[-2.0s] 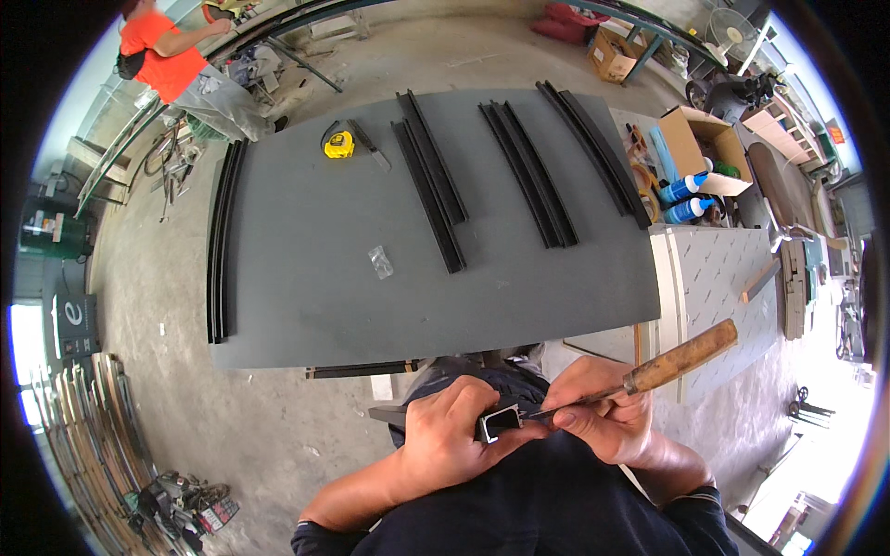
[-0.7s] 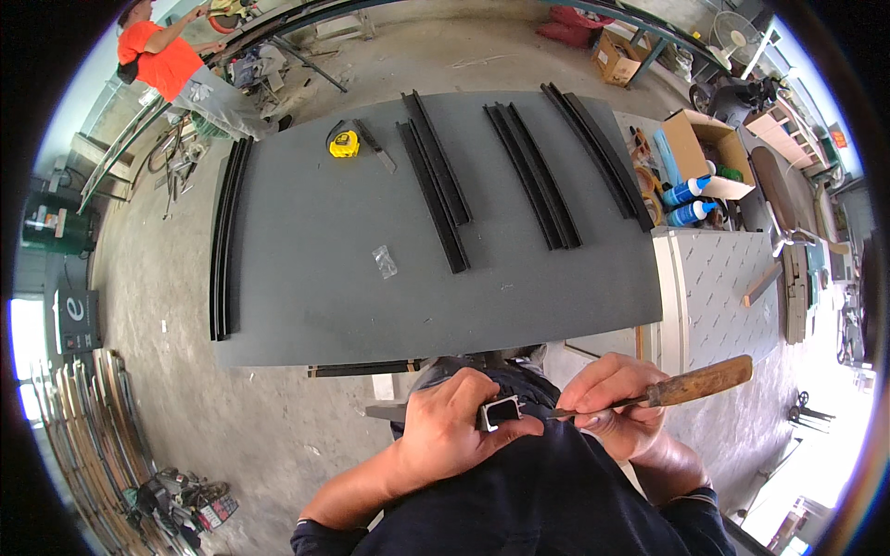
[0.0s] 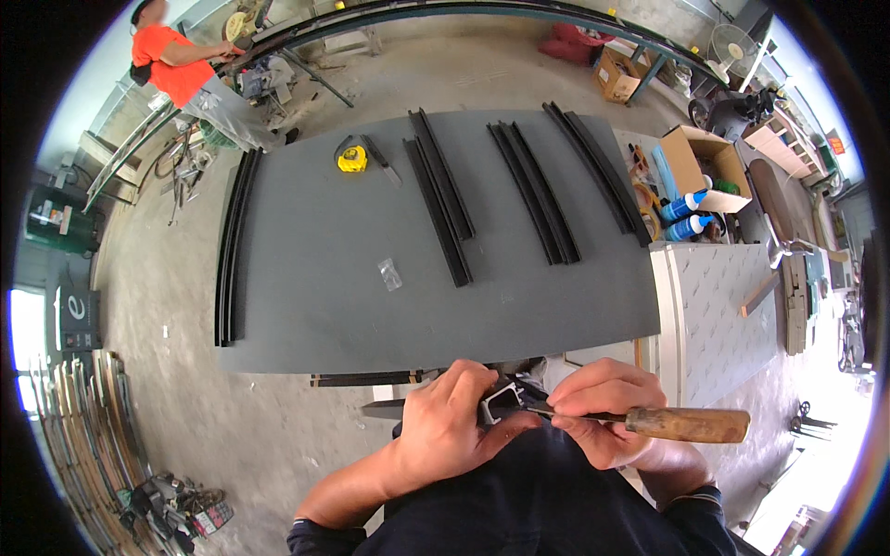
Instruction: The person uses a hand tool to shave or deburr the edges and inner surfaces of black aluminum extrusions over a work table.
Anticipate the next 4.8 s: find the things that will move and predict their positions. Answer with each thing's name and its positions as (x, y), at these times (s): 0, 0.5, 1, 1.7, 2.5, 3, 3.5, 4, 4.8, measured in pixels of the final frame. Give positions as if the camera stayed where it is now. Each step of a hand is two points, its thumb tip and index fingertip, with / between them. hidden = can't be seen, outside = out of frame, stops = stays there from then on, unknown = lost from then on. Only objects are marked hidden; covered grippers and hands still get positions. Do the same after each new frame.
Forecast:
wooden-handled chisel: (637, 420) (610, 418) (620, 440) (614, 467) (669, 397) (621, 414) (621, 442) (616, 431) (652, 316)
black aluminum extrusion: (448, 406) (456, 379) (451, 363) (392, 356) (420, 379) (425, 391) (388, 390) (358, 390) (379, 383)
left hand: (529, 421)/(492, 381) (524, 389)/(481, 321) (527, 408)/(493, 330) (488, 383)/(489, 333) (502, 398)/(480, 333) (508, 429)/(491, 359) (514, 419)/(484, 366) (514, 407)/(463, 377) (507, 394)/(473, 344)
right hand: (546, 422)/(557, 409) (509, 387)/(532, 371) (505, 430)/(520, 422) (529, 423)/(534, 418) (549, 402)/(565, 389) (501, 440)/(514, 425) (515, 429)/(528, 415) (540, 421)/(533, 399) (548, 329)/(558, 314)

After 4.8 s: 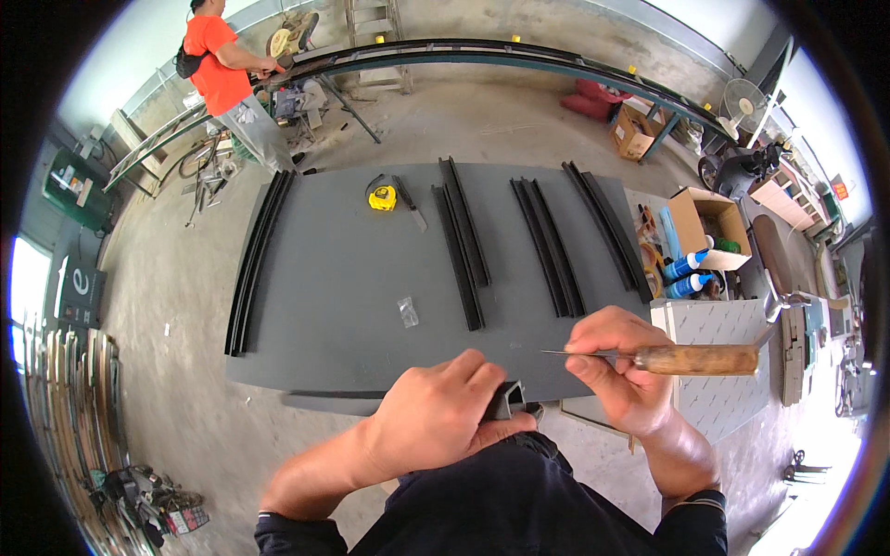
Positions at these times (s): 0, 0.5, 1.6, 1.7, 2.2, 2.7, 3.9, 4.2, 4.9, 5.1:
wooden-handled chisel: (647, 359) (598, 371) (555, 375) (549, 379) (620, 373) (624, 425) (634, 432) (610, 425) (620, 456) (609, 496)
black aluminum extrusion: (406, 404) (426, 363) (435, 375) (438, 389) (479, 434) (495, 465) (463, 453) (448, 445) (432, 456) (426, 457)
left hand: (519, 422)/(494, 377) (441, 381)/(435, 343) (492, 406)/(501, 365) (511, 421)/(526, 384) (504, 446)/(509, 441) (530, 468)/(506, 475) (533, 472)/(501, 449) (529, 468)/(500, 447) (534, 478)/(494, 460) (530, 480)/(494, 464)
right hand: (560, 367)/(570, 354) (554, 378)/(544, 379) (523, 396)/(527, 397) (518, 397)/(523, 401) (609, 375)/(582, 378) (569, 456)/(567, 446) (579, 456)/(580, 449) (554, 457)/(560, 447) (550, 460)/(566, 452) (546, 476)/(559, 468)

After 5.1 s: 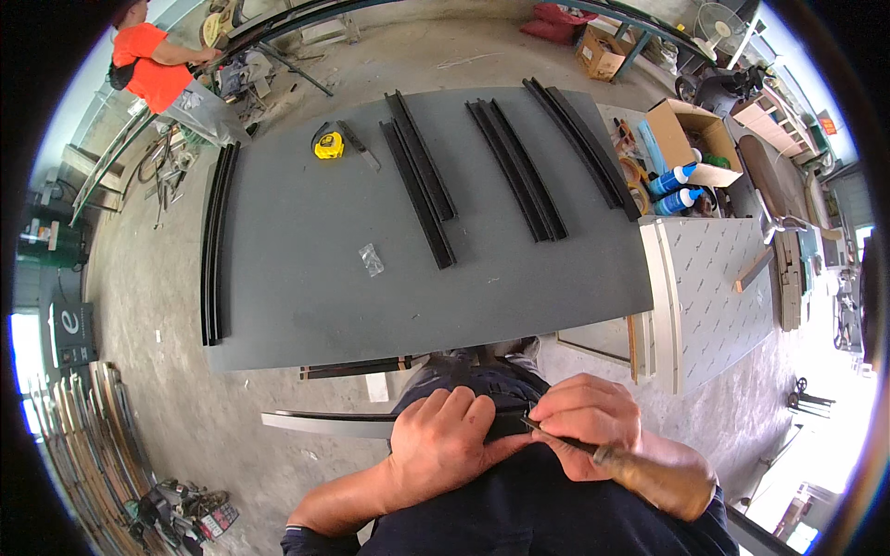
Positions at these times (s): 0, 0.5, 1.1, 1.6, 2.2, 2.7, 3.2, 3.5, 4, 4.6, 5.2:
wooden-handled chisel: (609, 457) (606, 379) (603, 440) (616, 393) (527, 380) (632, 360) (739, 417) (755, 422) (762, 406) (768, 388) (751, 361)
black aluminum extrusion: (398, 424) (400, 431) (412, 425) (401, 431) (500, 401) (549, 382) (666, 433) (699, 435) (714, 414) (704, 401) (646, 352)
left hand: (519, 437)/(474, 423) (519, 450)/(478, 431) (490, 432)/(479, 417) (483, 437)/(475, 423) (494, 398)/(486, 366) (541, 396)/(531, 375) (663, 434)/(649, 402) (690, 439)/(675, 410) (701, 427)/(683, 395) (697, 413)/(683, 382) (648, 362)/(683, 340)
right hand: (533, 435)/(545, 428) (537, 391)/(549, 387) (537, 436)/(547, 429) (549, 456)/(542, 435) (508, 421)/(503, 403) (598, 413)/(590, 398) (694, 429)/(700, 419) (718, 438)/(723, 424) (729, 419)/(731, 411) (737, 419)/(734, 405) (721, 365)/(721, 369)

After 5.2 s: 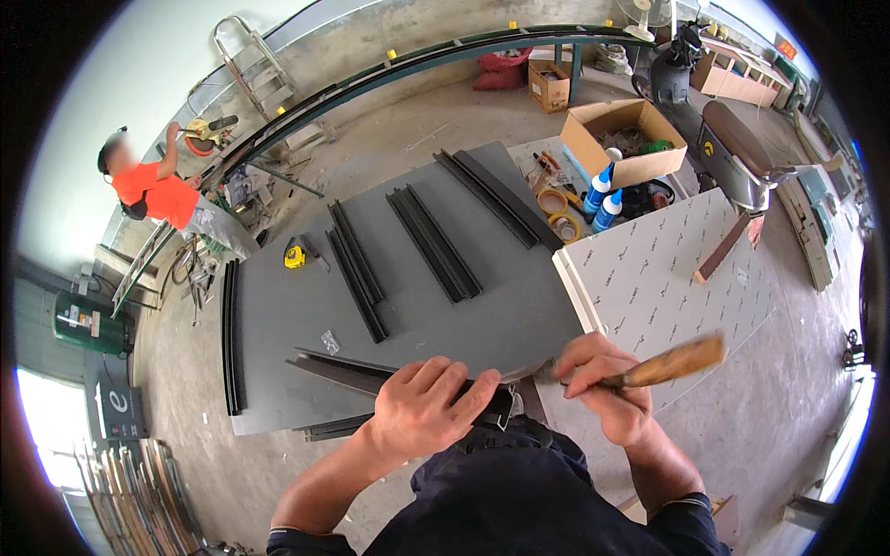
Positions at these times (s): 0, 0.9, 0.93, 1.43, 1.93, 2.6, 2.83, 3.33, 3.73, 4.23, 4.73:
wooden-handled chisel: (630, 378) (501, 357) (499, 356) (517, 355) (525, 374) (536, 402) (547, 404) (549, 408) (558, 376) (487, 277) (453, 330)
black aluminum extrusion: (396, 386) (420, 306) (420, 304) (410, 257) stops
black aluminum extrusion: (357, 252) (357, 252) (357, 252) (357, 252) (349, 243) hidden hidden hidden (358, 246) (356, 301) (403, 389)
left hand: (474, 398)/(493, 372) (442, 370)/(458, 344) (434, 369)/(449, 340) (388, 319)/(380, 302) (374, 282)/(367, 276) (386, 274)/(365, 280) (390, 267)/(377, 266) (378, 293)/(367, 293) (365, 276)/(371, 276) (380, 423)/(378, 412) (398, 439)/(387, 409)
right hand: (577, 391)/(566, 396) (489, 368)/(482, 362) (487, 366)/(481, 360) (510, 369)/(508, 360) (523, 381)/(508, 387) (529, 403)/(514, 406) (539, 406)/(525, 411) (543, 410)/(527, 412) (547, 393)/(540, 381) (470, 292)/(459, 277) (441, 359)/(427, 338)

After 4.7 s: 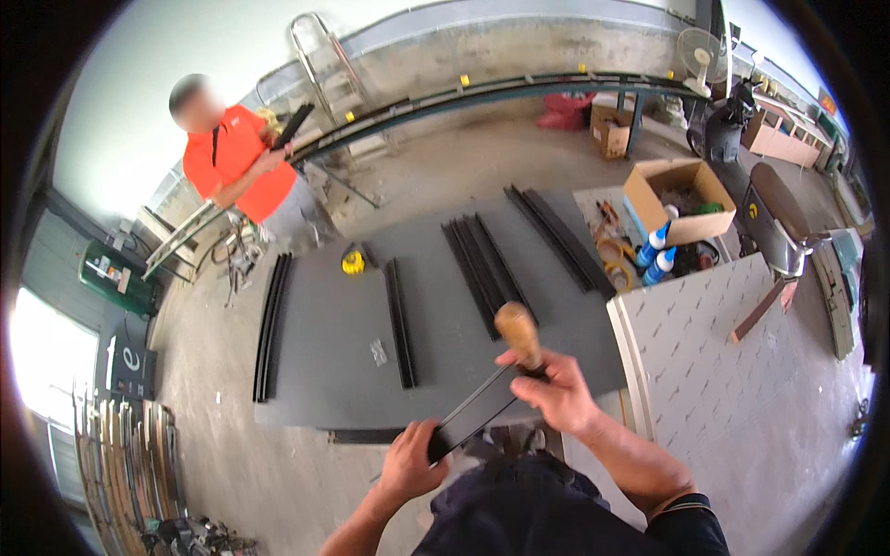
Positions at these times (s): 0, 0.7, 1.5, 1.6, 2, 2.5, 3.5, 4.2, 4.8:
wooden-handled chisel: (530, 359) (608, 450) (631, 471) (646, 475) (629, 502) (614, 545) (597, 478) (610, 506) (609, 534)
black aluminum extrusion: (480, 406) (548, 476) (537, 499) (540, 499) (538, 496) (531, 493) (585, 494) (528, 477) (515, 482)
left hand: (443, 455)/(438, 425) (554, 504)/(549, 454) (565, 527)/(555, 486) (566, 527)/(554, 486) (567, 530)/(557, 488) (554, 530)/(552, 490) (556, 518)/(558, 485) (553, 529)/(532, 497) (542, 535)/(535, 497)
right hand: (514, 384)/(503, 362) (578, 464)/(575, 450) (621, 473)/(589, 482) (617, 480)/(592, 486) (579, 504)/(584, 495) (574, 535)/(577, 527) (568, 498)/(568, 494) (566, 516)/(569, 512) (566, 530)/(570, 523)

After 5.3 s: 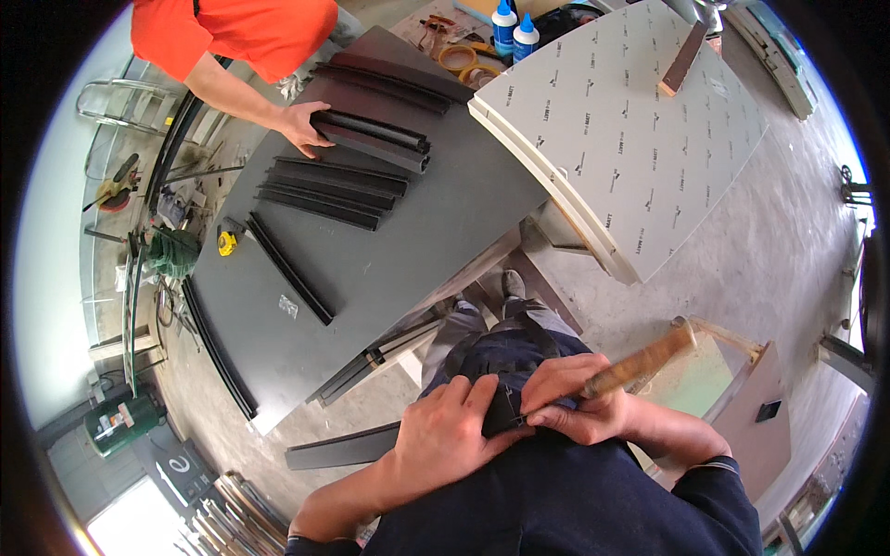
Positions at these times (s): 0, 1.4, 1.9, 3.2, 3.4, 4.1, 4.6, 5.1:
wooden-handled chisel: (592, 388) (487, 399) (410, 465) (418, 471) (414, 468) (417, 474) (424, 472) (423, 429)
black aluminum extrusion: (403, 436) (361, 462) (335, 468) (319, 445) stops
left hand: (525, 435)/(489, 387) (430, 452)/(409, 423) (403, 476)/(389, 453) (390, 456)/(363, 442) (389, 457)/(360, 440) (391, 459)/(360, 443) (399, 469)/(375, 446) (397, 459)/(367, 440)
right hand: (532, 414)/(531, 406) (431, 424)/(425, 418) (379, 465)/(373, 458) (392, 467)/(379, 458) (389, 454)/(373, 449) (388, 463)/(374, 452) (411, 475)/(398, 464) (404, 443)/(413, 439)

